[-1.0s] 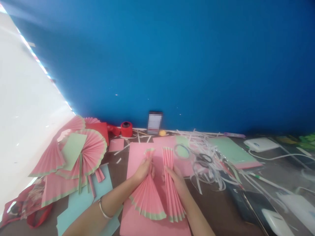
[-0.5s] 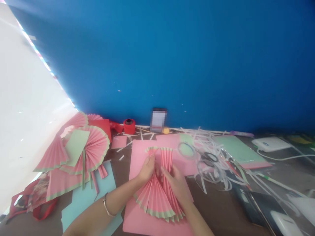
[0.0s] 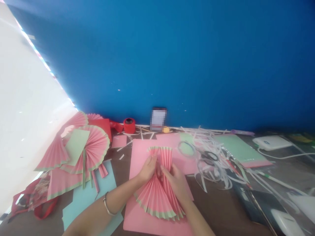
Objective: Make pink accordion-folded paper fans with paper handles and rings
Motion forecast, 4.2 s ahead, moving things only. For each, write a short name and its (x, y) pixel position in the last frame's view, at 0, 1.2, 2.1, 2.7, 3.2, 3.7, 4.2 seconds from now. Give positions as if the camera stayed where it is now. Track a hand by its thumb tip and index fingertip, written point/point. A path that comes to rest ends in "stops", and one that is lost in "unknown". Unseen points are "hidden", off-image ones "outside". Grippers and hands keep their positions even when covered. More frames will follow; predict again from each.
pink pleated paper fan with green edge: (159, 184) (161, 185) (162, 190) (161, 190) (161, 191) (160, 184) (156, 177)
right hand: (164, 164)/(161, 167) (161, 166)/(159, 166) (163, 170)/(161, 171) (163, 167)/(157, 161) (162, 168)/(156, 163) (161, 171)/(156, 169) (159, 174)/(155, 168)

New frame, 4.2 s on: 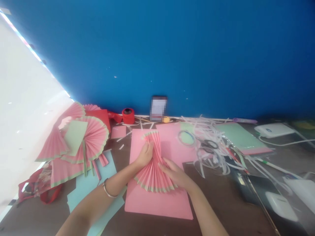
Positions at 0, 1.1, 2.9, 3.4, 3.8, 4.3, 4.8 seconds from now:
pink pleated paper fan with green edge: (156, 165) (156, 164) (154, 161) (154, 165) (154, 175) (159, 175) (171, 163)
left hand: (152, 140)/(152, 148) (152, 140)/(152, 151) (151, 140)/(155, 143) (161, 147)/(158, 153) (169, 171)/(162, 167) (171, 181)/(172, 176) (173, 169)/(170, 173)
right hand: (159, 162)/(155, 156) (164, 162)/(158, 157) (152, 163)/(149, 160) (165, 155)/(160, 160) (169, 161)/(164, 157) (174, 152)/(179, 153) (186, 148)/(190, 150)

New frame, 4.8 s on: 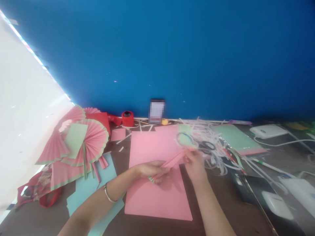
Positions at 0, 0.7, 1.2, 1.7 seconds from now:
pink pleated paper fan with green edge: (170, 164) (183, 151) (174, 156) (171, 159)
left hand: (171, 170)/(169, 174) (169, 162)/(169, 169) (167, 158)/(172, 160) (166, 158)/(167, 157)
right hand: (184, 149)/(188, 152) (174, 154)/(172, 149) (178, 151)/(174, 147) unknown

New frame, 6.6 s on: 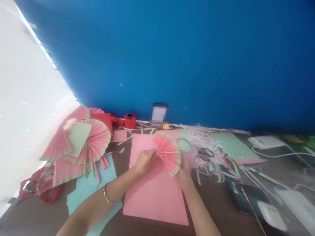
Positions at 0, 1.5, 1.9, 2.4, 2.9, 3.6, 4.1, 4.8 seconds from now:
pink pleated paper fan with green edge: (168, 153) (153, 163) stops
red thread spool: (130, 121) (128, 119) (130, 119) (125, 136) (141, 144) (144, 153) (146, 161) (153, 170)
left hand: (155, 155)/(157, 157) (131, 125)/(126, 113) (133, 119)/(128, 113) (121, 130)/(135, 128) (132, 136)/(148, 134) (140, 150)/(147, 144) (143, 155)/(148, 149) (155, 174)/(158, 153)
right hand: (174, 156)/(175, 150) (174, 163)/(172, 161) (191, 175)/(188, 172) (169, 163)/(164, 158) (149, 166)/(152, 170) (155, 162)/(156, 160) (176, 158)/(169, 162) (221, 173)/(215, 178)

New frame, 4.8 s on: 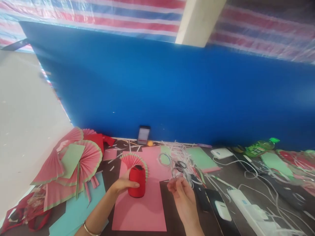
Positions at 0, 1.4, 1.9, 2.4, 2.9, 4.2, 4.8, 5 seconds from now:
red thread spool: (137, 182) (140, 148) (146, 150) (152, 151) (152, 152) stops
black-handled scissors: (181, 166) (190, 161) (195, 161) (162, 173) (154, 173) stops
left hand: (139, 185)/(141, 167) (139, 157)/(144, 140) (143, 158)/(150, 144) (149, 159)/(157, 144) (149, 163)/(157, 145) (147, 164)/(155, 146) stops
right hand: (178, 178)/(176, 182) (193, 160)/(193, 158) (195, 163)/(199, 163) (164, 178)/(172, 182) (155, 177)/(161, 179) stops

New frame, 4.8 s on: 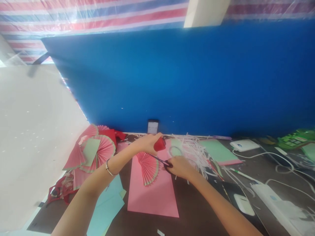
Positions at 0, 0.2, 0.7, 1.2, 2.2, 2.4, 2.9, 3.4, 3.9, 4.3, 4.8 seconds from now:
pink pleated paper fan with green edge: (149, 167) (149, 167) (149, 167) (149, 167) (149, 167) (149, 167) (149, 167) (147, 162) (143, 160) stops
red thread spool: (159, 144) (159, 144) (159, 144) (159, 144) (158, 142) (151, 136) (127, 135) stops
black-handled scissors: (163, 162) (163, 163) (163, 162) (163, 163) (160, 162) (164, 165) (189, 176) (185, 180) (187, 176) stops
left hand: (157, 155)/(162, 138) (156, 155)/(162, 138) (156, 155)/(161, 138) (157, 156)/(162, 138) (155, 153)/(159, 136) (152, 145)/(153, 129) (130, 137)/(126, 128) (139, 161)/(137, 163) (138, 160)/(139, 163) (138, 159)/(137, 161) (139, 166)/(140, 167)
right hand: (167, 165)/(171, 169) (166, 166)/(171, 170) (166, 165)/(170, 169) (162, 167)/(169, 169) (160, 167)/(167, 168) (167, 167)/(172, 170) (188, 180)/(192, 179) (187, 177)/(189, 174) (144, 163)/(141, 156) (144, 159)/(144, 162) (151, 165)/(148, 166)

